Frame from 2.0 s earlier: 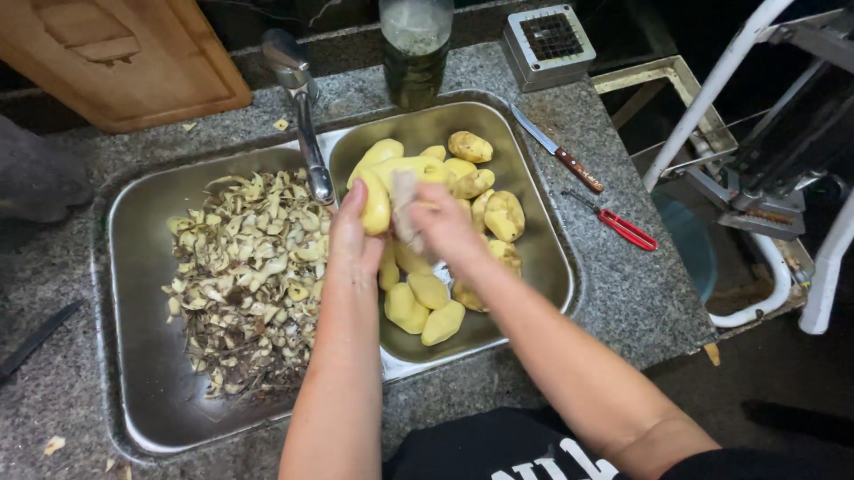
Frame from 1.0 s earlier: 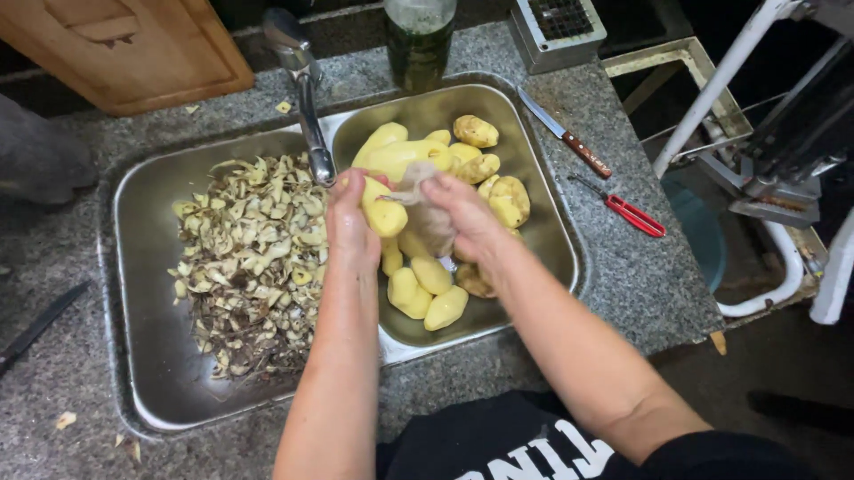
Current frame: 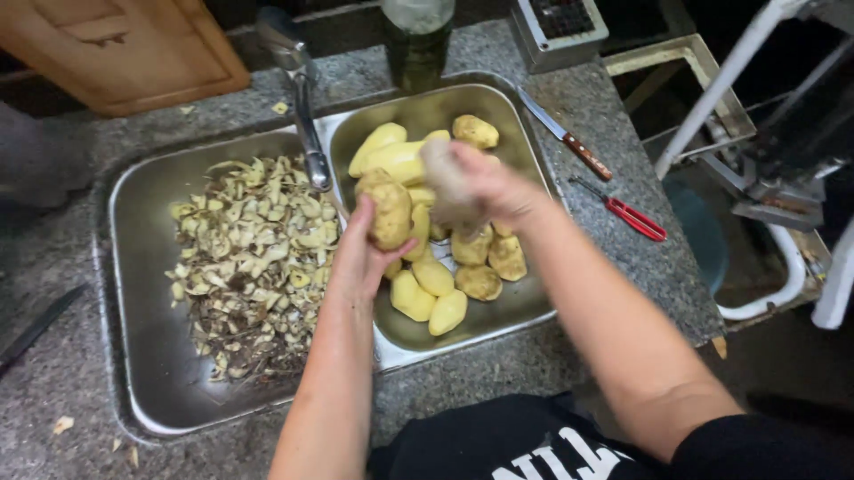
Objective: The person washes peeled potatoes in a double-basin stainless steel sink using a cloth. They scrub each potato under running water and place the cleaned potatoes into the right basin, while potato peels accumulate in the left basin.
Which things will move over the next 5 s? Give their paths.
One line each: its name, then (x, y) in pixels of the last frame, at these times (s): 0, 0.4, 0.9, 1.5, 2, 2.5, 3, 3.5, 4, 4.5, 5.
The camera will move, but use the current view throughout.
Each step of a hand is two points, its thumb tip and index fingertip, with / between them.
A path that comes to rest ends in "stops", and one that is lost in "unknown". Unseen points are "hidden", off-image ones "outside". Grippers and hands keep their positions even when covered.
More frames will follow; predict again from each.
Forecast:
gray-beige cloth: (451, 187) (423, 215) (434, 215) (435, 219) (411, 228) (396, 196) (427, 222) (421, 215) (404, 236) (438, 217) (446, 206)
large broad peeled potato: (386, 209) (379, 203) (371, 195) (362, 185) (367, 184) (356, 203) (351, 194) (347, 184) (359, 196) (376, 208) (395, 221)
left hand: (378, 192)/(378, 193) (337, 171)/(359, 171) (347, 167)/(353, 171) (348, 156)/(357, 168) (336, 170)/(355, 156) (318, 170)/(354, 158) (331, 167)/(356, 165) (332, 164)/(358, 164) (335, 170)/(353, 161) (337, 174)/(364, 167) (357, 162)/(374, 167)
right hand: (446, 177)/(435, 144) (340, 217)/(343, 185) (346, 173)/(347, 171) (386, 166)/(390, 166) (385, 165)/(389, 145) (390, 169)/(380, 161) (327, 191)/(330, 168) (357, 211)/(395, 181) (398, 182)/(386, 185) (335, 200)/(348, 183) (353, 155)/(351, 170)

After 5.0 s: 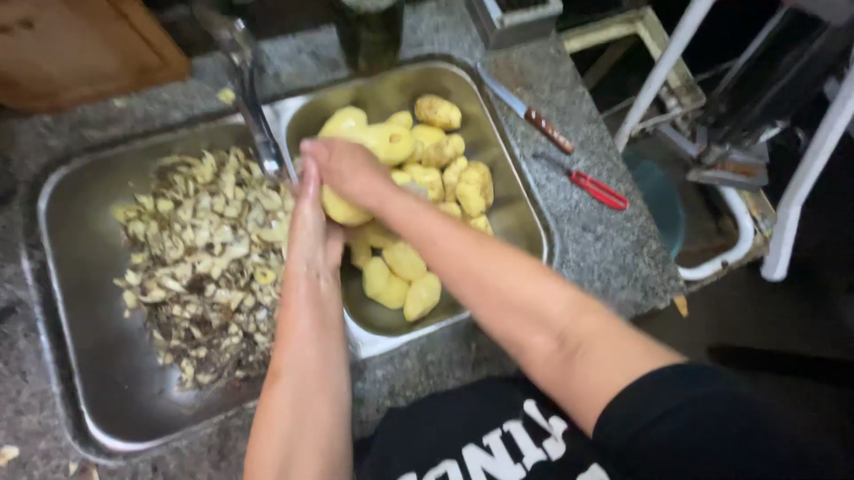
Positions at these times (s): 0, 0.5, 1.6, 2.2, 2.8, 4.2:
gray-beige cloth: (411, 191) (437, 137) (401, 198) (392, 206) (380, 214) (380, 210)
large broad peeled potato: (344, 204) (400, 308) stops
oval peeled potato: (451, 264) (451, 264) hidden hidden (314, 173) (315, 174)
left hand: (312, 148)/(333, 153) (420, 238)/(419, 240) (299, 159)/(323, 146) (294, 160)/(315, 153) (287, 152)/(316, 150) (294, 152)/(313, 155)
right hand: (309, 141)/(309, 158) (430, 39)/(427, 64) (297, 169)/(294, 153) (278, 191)/(290, 167) (300, 197)/(335, 173) (290, 172)/(326, 152)

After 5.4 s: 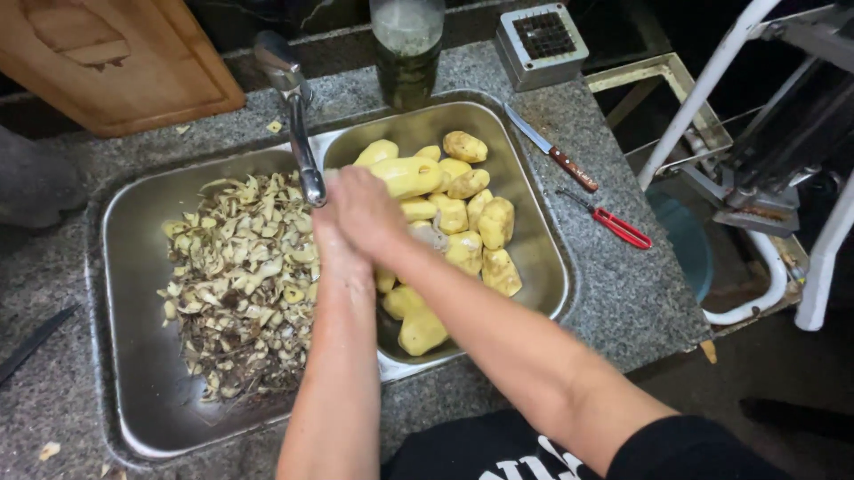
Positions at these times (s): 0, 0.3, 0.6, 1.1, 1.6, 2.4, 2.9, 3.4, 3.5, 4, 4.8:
gray-beige cloth: (426, 236) (429, 234) (358, 180) (485, 208) (543, 201) (548, 169) (530, 160) (417, 229) (420, 230) (447, 220) (375, 165)
oval peeled potato: (346, 213) (346, 217) (360, 228) (419, 275) stops
rounded peeled potato: (463, 252) (463, 252) (463, 252) (463, 252) (463, 252) (457, 232) (453, 220) (413, 223) (405, 223) (362, 226) (368, 210)
left hand: (329, 191)/(349, 184) (330, 193)/(349, 187) (336, 194)/(354, 189) (381, 218)/(379, 203) (451, 271)/(453, 248) (489, 282)/(474, 238) (466, 236)/(443, 209) (316, 181)/(342, 171) (307, 189)/(339, 178) (307, 190)/(324, 183) (336, 175)/(346, 180)
right hand: (326, 203)/(331, 201) (340, 196)/(338, 203) (365, 182)/(363, 191) (509, 143)/(479, 154) (551, 164)/(551, 117) (561, 138)/(560, 100) (549, 147)/(531, 97) (309, 227)/(321, 189) (313, 209)/(324, 187) (330, 177)/(333, 193) (358, 158)/(367, 165)

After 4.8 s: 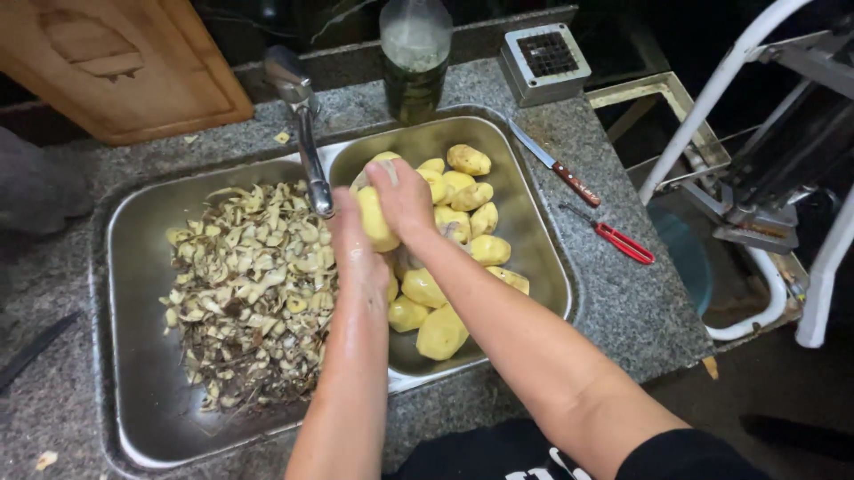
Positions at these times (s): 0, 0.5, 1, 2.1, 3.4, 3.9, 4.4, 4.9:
gray-beige cloth: (382, 173) (369, 173) (363, 176) (413, 241) (501, 191) (408, 200) (429, 227) (422, 235)
rounded peeled potato: (375, 217) (367, 206) (372, 221) (380, 232) hidden (420, 336) stops
oblong blotchy peeled potato: (508, 280) (508, 280) (508, 280) hidden (491, 241) (362, 222) (357, 246) (361, 237)
left hand: (343, 182)/(353, 187) (346, 173)/(344, 178) (355, 175)/(356, 178) (363, 197)/(383, 207) (501, 238)/(475, 236) (335, 201)/(361, 192) (326, 198)/(350, 186) (334, 191)/(356, 179)
right hand: (365, 166)/(374, 172) (375, 153)/(373, 180) (359, 162)/(360, 160) (379, 141)/(376, 177) (500, 160)/(487, 154) (400, 142)/(390, 157) (324, 186)/(333, 188) (332, 211)/(351, 178)

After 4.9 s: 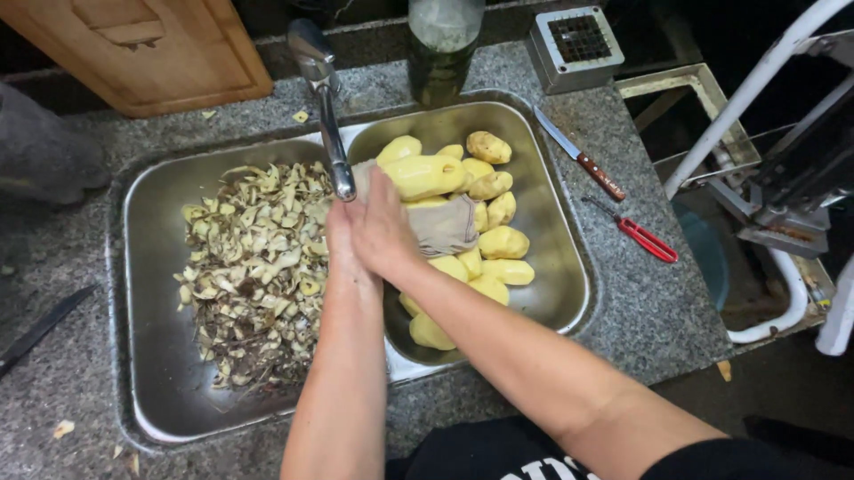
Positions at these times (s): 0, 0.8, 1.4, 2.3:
gray-beige cloth: (440, 227) (454, 210) (439, 228) (441, 231)
left hand: (351, 178)/(373, 167) (361, 185)/(379, 176) (364, 182)/(378, 175) (357, 199)/(381, 194)
right hand: (350, 199)/(370, 166) (404, 188)/(404, 168) (356, 221)/(365, 186) (423, 214)/(418, 201)

